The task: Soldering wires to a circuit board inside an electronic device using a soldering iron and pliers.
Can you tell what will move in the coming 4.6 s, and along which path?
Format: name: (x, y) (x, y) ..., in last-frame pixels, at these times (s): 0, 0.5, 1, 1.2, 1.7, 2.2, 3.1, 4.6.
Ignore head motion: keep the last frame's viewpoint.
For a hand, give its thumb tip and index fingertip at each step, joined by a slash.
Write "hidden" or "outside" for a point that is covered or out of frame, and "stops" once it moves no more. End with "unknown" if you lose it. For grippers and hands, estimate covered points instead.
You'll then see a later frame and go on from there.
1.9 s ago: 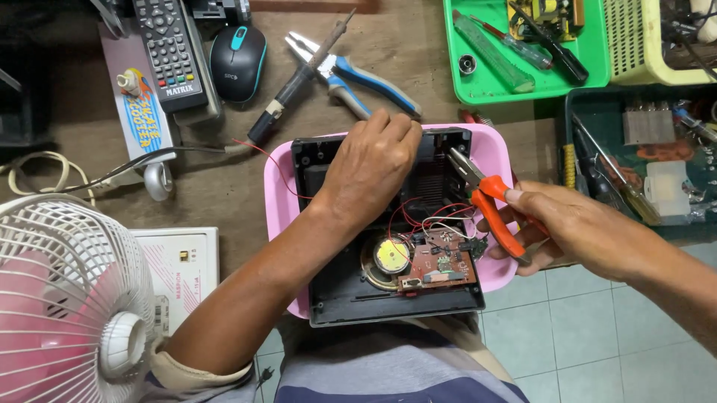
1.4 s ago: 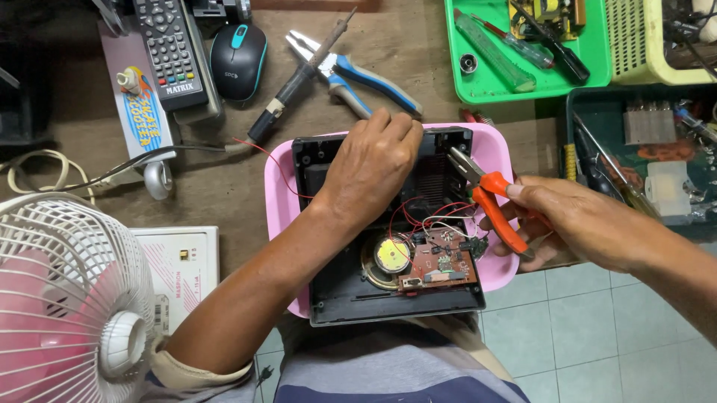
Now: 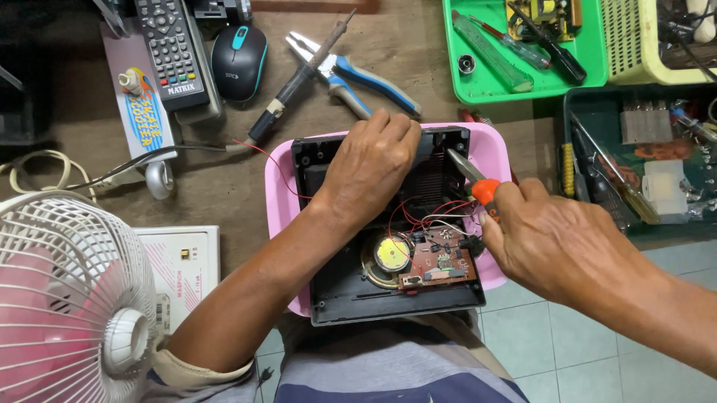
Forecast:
orange-handled needle-nose pliers: (485, 190) (495, 190) (495, 183) (493, 181) (487, 185) (484, 190) (490, 191) (499, 209)
left hand: (401, 137)/(405, 150) (401, 138)/(403, 148) (402, 138)/(404, 147) (404, 139)/(404, 148) (402, 138)/(404, 150) (403, 138)/(405, 150) (401, 137)/(403, 148) (402, 134)/(413, 128)
right hand: (485, 221)/(513, 211) (511, 196)/(529, 230) (509, 180)/(510, 218) (510, 177)/(507, 220) (493, 192)/(515, 213) (485, 215)/(514, 214) (505, 191)/(524, 228) (523, 218)/(506, 243)

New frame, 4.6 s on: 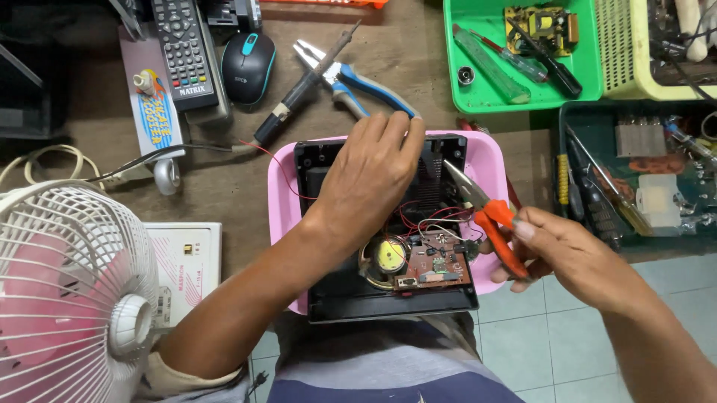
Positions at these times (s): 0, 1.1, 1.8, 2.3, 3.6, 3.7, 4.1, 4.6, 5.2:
orange-handled needle-nose pliers: (493, 216) (482, 211) (541, 171) (531, 162) (544, 172) stops
red toothbrush: (507, 182) (507, 182) (507, 182) (507, 182) (495, 189) (478, 195) (474, 201) (476, 197) (476, 189)
black plastic device casing half: (384, 181) (403, 164) (384, 167) (377, 172) (381, 182) stops
left hand: (401, 141)/(411, 135) (507, 290)/(465, 245) (382, 163)/(377, 140) (373, 152)/(381, 137) (384, 142)/(384, 144) stops
right hand: (516, 225)/(500, 249) (525, 237)/(498, 262) (537, 191)/(559, 217) (534, 179)/(547, 160) (511, 204)/(504, 190) (490, 207)/(485, 198) (487, 218)/(490, 215) (487, 214)/(484, 205) (480, 207)/(478, 195)

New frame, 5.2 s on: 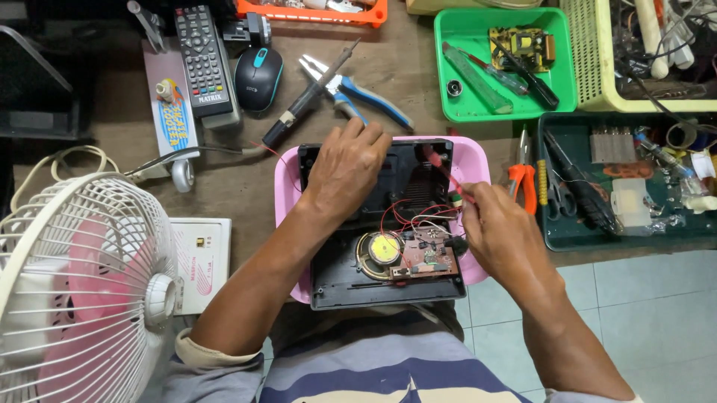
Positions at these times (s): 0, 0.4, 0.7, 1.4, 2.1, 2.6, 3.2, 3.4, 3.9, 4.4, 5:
red toothbrush: (462, 189) (463, 188) (458, 198) (452, 199) (458, 192) (457, 202) (461, 193) (456, 201) (459, 197) (458, 193) (525, 188)
right hand: (465, 206)/(464, 194) (464, 207)/(462, 195) (466, 219)/(460, 205) (462, 215)/(455, 202) (465, 210)/(460, 195) (463, 220)/(459, 209) (467, 211)/(462, 196) (463, 218)/(459, 205) (468, 217)/(463, 202) (463, 210)/(459, 196) (535, 210)/(532, 186)

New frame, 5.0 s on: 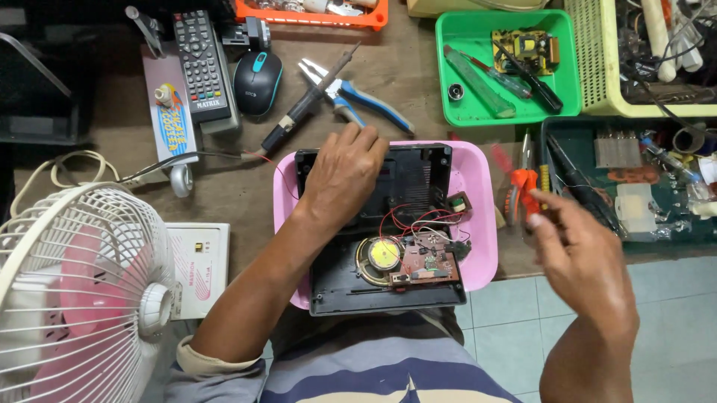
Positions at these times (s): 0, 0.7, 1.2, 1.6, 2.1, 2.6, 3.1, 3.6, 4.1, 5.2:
orange-handled needle-nose pliers: (524, 180) (525, 177) (530, 176) (535, 221) (469, 229) (443, 212) (459, 202) (462, 197) stops
red toothbrush: (527, 196) (497, 209) (497, 209) (497, 209) (497, 209) (497, 209) hidden hidden hidden hidden
left hand: (370, 150)/(375, 159) (376, 146)/(376, 156) (394, 168)/(382, 158) (492, 278)/(487, 214) (445, 274)/(449, 246) (441, 262)/(430, 258) (372, 148)/(379, 153) (363, 152)/(372, 156) (375, 146)/(375, 156) (382, 149)/(383, 149)
right hand: (537, 218)/(534, 193) (508, 195)/(531, 216) (526, 194)/(529, 200) (571, 256)/(547, 252) (508, 261)/(491, 275) (478, 226)/(470, 249) (482, 209)/(459, 229) (480, 199)/(474, 228) (480, 191)/(455, 217) (470, 209)/(472, 231)

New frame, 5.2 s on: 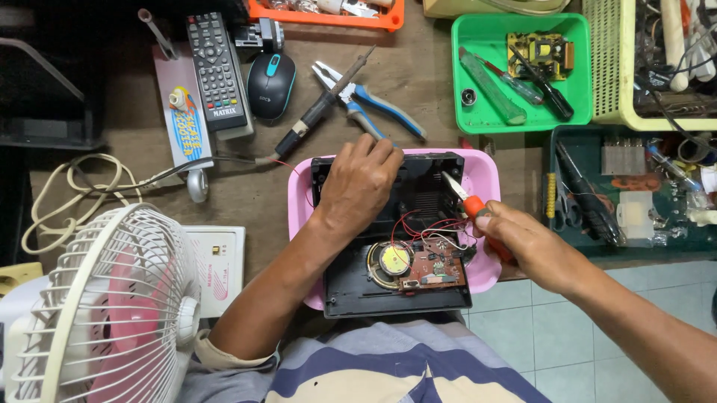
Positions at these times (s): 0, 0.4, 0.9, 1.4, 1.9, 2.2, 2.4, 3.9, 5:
orange-handled needle-nose pliers: (474, 207) (470, 215) (475, 213) (473, 220) (469, 222) (467, 223) (467, 218) (476, 209) (476, 209)
left hand: (395, 161)/(396, 160) (392, 159)/(395, 159) (386, 157)/(390, 166) (387, 158)/(389, 166) (483, 257)/(482, 254) (483, 276)/(526, 271) (469, 273)/(501, 263) (391, 160)/(400, 164) (396, 158)/(399, 166)
right hand: (480, 223)/(480, 243) (479, 233)/(480, 250) (488, 224)/(464, 231) (494, 231)/(484, 253) (493, 233)/(490, 256) (493, 230)/(470, 243) (490, 226)/(464, 239) (487, 218)/(501, 250) (487, 216)/(495, 246)

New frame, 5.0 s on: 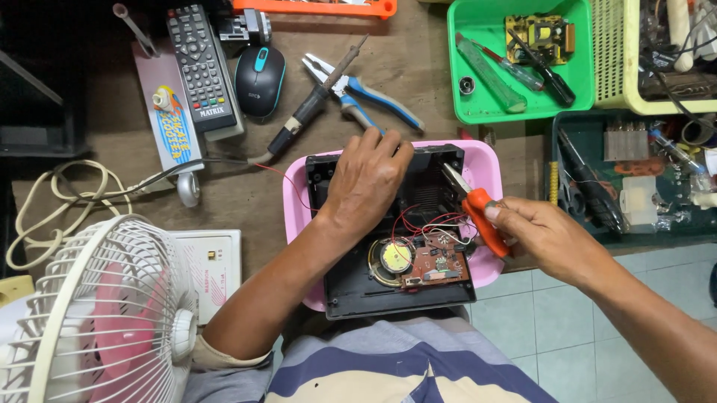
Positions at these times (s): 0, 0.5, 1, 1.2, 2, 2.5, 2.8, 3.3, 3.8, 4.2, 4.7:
right hand: (489, 209)/(498, 240) (487, 217)/(497, 245) (488, 213)/(502, 243) (488, 211)/(484, 238) (491, 202)/(472, 223) (490, 211)/(477, 235) (494, 197)/(498, 231) (486, 209)/(479, 235) (491, 206)/(496, 233) (490, 203)/(469, 220) (481, 210)/(490, 234)

